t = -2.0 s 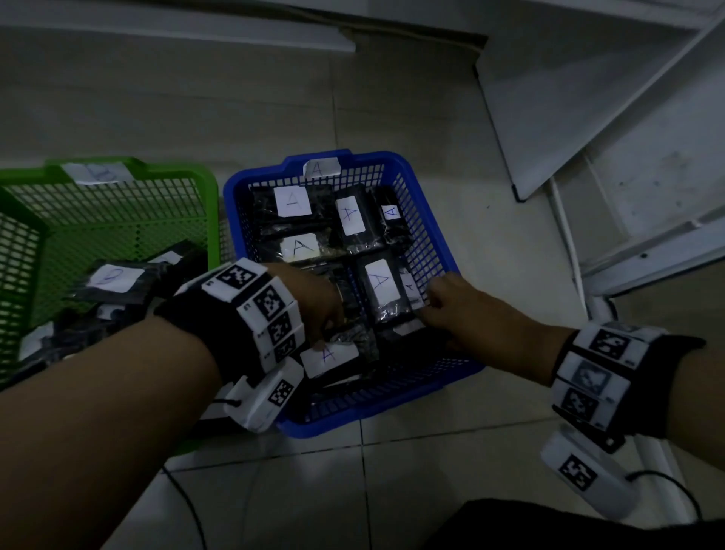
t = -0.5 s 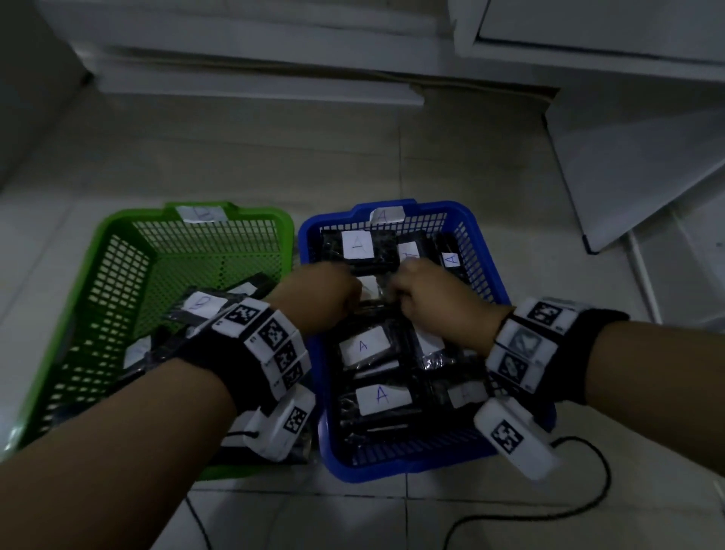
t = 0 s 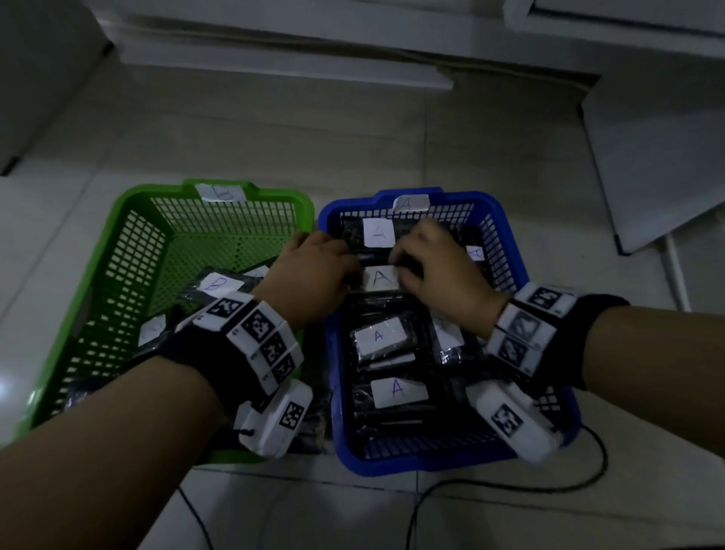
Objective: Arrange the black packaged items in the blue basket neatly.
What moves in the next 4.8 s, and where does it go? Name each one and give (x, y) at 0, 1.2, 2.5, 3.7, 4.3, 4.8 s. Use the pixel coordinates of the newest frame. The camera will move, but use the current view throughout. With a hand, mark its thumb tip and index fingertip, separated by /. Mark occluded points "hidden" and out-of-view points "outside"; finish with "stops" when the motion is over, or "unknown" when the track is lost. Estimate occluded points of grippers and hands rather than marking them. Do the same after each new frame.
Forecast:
black packet labeled A: hidden (414, 343) (397, 328) (397, 328) (393, 330) (384, 324)
black packet labeled A: (381, 337) (381, 337) (389, 364) stops
left hand: (354, 282)/(366, 271) (371, 352)/(385, 350) (379, 347)/(399, 350) (354, 266)/(363, 258) (348, 269)/(377, 251) (348, 297)/(371, 285)
right hand: (395, 281)/(388, 267) (453, 382)/(437, 339) (474, 350)/(461, 325) (418, 239)/(411, 233) (419, 317)/(425, 307) (397, 346)/(409, 321)

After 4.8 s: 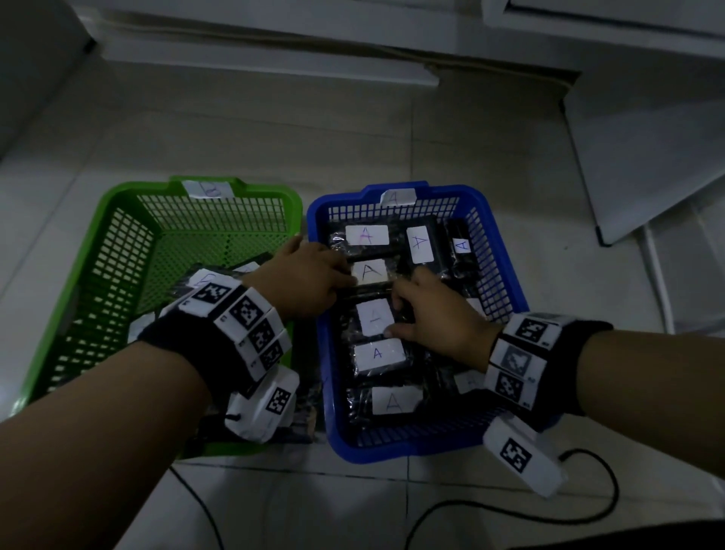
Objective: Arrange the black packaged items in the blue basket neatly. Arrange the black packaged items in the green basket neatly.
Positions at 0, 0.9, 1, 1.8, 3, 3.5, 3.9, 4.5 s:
black packet labeled B: hidden hidden hidden (203, 279) (171, 239) (170, 239) (163, 237) (163, 237)
black packet labeled B: hidden hidden hidden (228, 260) (225, 235) (224, 242) (231, 239) hidden
black packet labeled B: hidden hidden hidden hidden (222, 305) (222, 305) (218, 304) (208, 281)
left hand: (337, 291)/(360, 279) (332, 288)/(320, 232) (335, 286)/(325, 227) (160, 293)/(201, 244) (149, 263)/(186, 243) (140, 271)/(185, 259) (117, 331)/(153, 314) (158, 235)/(166, 226)
right hand: (387, 338)/(398, 313) (378, 282)/(361, 239) (377, 281)/(361, 238) (245, 273)/(246, 247) (254, 241)/(246, 221) (247, 251)/(239, 235) (204, 310)/(214, 285) (222, 266)/(220, 254)

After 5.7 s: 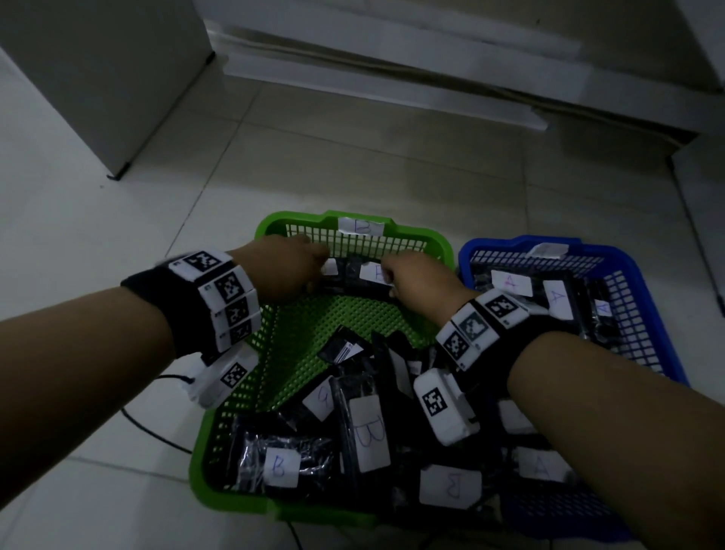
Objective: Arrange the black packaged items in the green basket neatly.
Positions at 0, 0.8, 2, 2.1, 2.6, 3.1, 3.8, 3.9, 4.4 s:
black packet with small B label: hidden hidden hidden hidden hidden hidden (343, 286) (352, 288) (323, 277)
black packet labeled B: hidden (387, 306) (388, 293) (388, 297) (389, 274) (377, 272) (382, 284) stops
black packet labeled B: (368, 431) (368, 431) (368, 431) (368, 431) (368, 431) (368, 431) (368, 431) (368, 431) (348, 358)
black packet with small B label: (347, 353) (335, 348) (314, 309) (315, 317) (314, 326) (325, 326) (314, 315) stops
left hand: (311, 287)/(321, 273) (325, 343)/(338, 305) (292, 286)/(296, 275) (297, 291)/(300, 279) (314, 297)/(323, 283) (307, 330)/(315, 327) (336, 288)/(338, 276) (337, 280)/(334, 254) (303, 288)/(306, 259)
right hand: (400, 290)/(392, 283) (406, 271)/(405, 264) (426, 276)/(406, 266) (418, 276)/(403, 273) (430, 264)/(413, 251) (399, 302)/(372, 296) (387, 299)/(382, 286) (371, 274)/(365, 261) (333, 383)/(341, 323)

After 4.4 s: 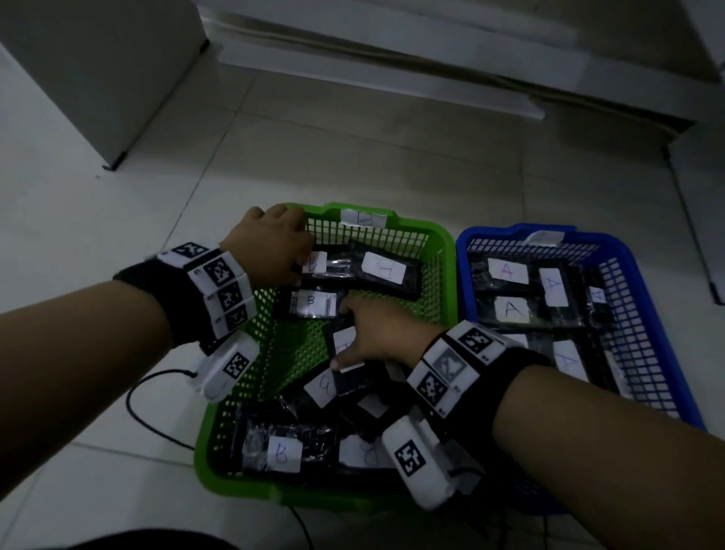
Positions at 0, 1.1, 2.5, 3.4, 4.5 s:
black packet labeled B: (347, 344) (368, 318) hidden (386, 306) (386, 306)
black packet labeled B: (321, 388) (321, 388) (315, 289) (319, 290) (319, 297)
black packet labeled B: hidden (355, 357) (355, 357) (355, 357) (307, 348)
black packet labeled B: hidden (389, 363) hidden hidden (412, 357)
left hand: (301, 277)/(304, 249) (311, 313)/(334, 297) (305, 278)/(313, 258) (297, 295)/(306, 281) (323, 351)/(329, 346)
right hand: (333, 370)/(340, 311) (367, 307)/(373, 305) (374, 300)/(348, 284) (360, 332)/(328, 332) (419, 382)/(405, 346)

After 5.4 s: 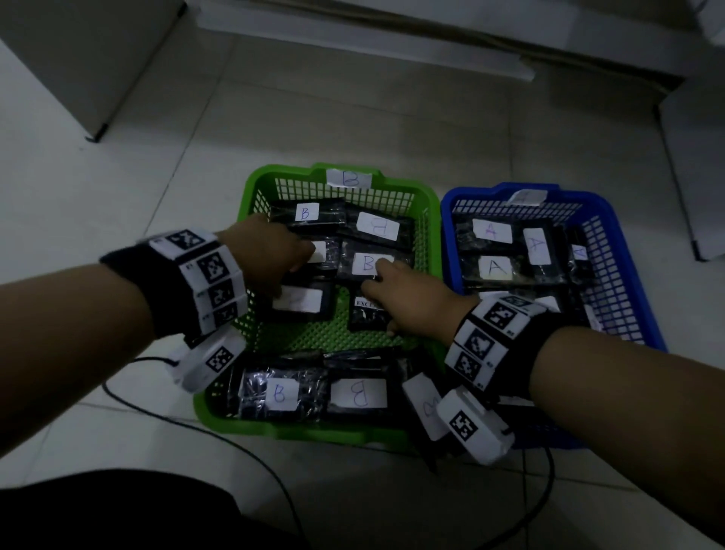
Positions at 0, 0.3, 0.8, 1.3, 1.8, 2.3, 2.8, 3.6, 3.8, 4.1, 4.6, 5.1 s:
black packet with small B label: hidden hidden hidden hidden hidden (291, 349) (311, 260) (304, 251) (304, 252) (306, 255) (305, 257) (300, 257)
black packet labeled B: (360, 358) (360, 358) (360, 358) (354, 361) (356, 366) (364, 306) (359, 268) (358, 264) (355, 266) (370, 263) (361, 261) (370, 247)
left hand: (282, 298)/(296, 266) (288, 320)/(289, 303) (291, 307)/(297, 305) (294, 361)/(304, 341) (283, 357)/(294, 345) (288, 349)/(291, 333) (307, 275)/(320, 228) (285, 251)/(297, 227) (283, 253)/(293, 231) (284, 267)/(297, 243) (289, 268)/(300, 248) (304, 363)/(308, 338)
right hand: (394, 329)/(370, 291) (390, 326)/(371, 288) (373, 298)/(350, 282) (371, 350)/(368, 340) (371, 364)/(365, 347) (372, 317)/(376, 300) (381, 288)/(370, 253) (373, 284)/(357, 248) (379, 298)/(357, 252) (369, 270)/(371, 238) (365, 274)/(357, 257) (377, 306)/(370, 275)

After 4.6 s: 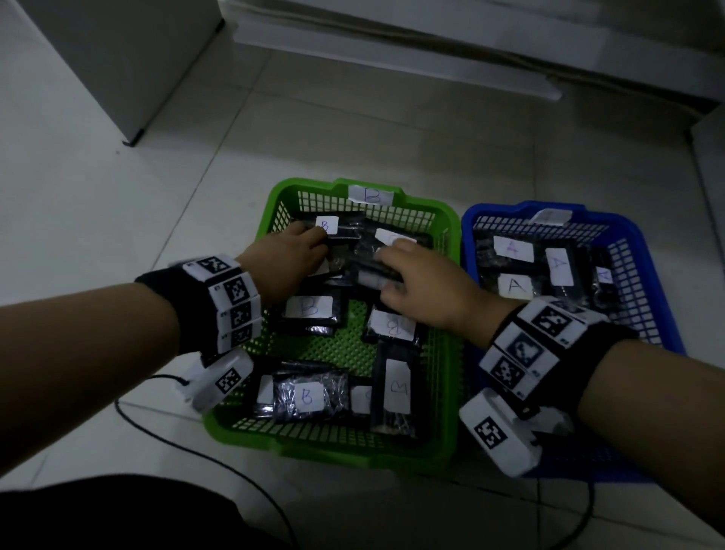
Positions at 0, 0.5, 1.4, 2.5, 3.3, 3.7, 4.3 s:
black packet labeled B: (392, 324) (383, 316) (388, 339) stops
shiny black packet labeled B: (310, 396) (310, 396) (321, 307) (341, 346) (366, 369) stops
long black packet labeled B: (397, 387) (397, 387) (381, 353) (375, 372) hidden hidden hidden
black packet with small B label: (324, 265) (319, 265) (319, 265) (319, 265) (320, 277) (308, 334) (307, 347)
black packet labeled B: (379, 272) (389, 258) (397, 265) (397, 265) (388, 270) (379, 259) (385, 307)
left hand: (307, 275)/(319, 256) (317, 372)/(322, 346) (315, 305)/(317, 285) (324, 335)/(340, 330) (294, 307)/(310, 257) (274, 349)/(305, 317) (284, 342)/(309, 325)
right hand: (382, 286)/(375, 268) (393, 318)/(387, 287) (399, 339)/(399, 336) (352, 333)/(359, 310) (393, 282)/(392, 241) (384, 266)/(384, 244) (385, 308)/(384, 288)

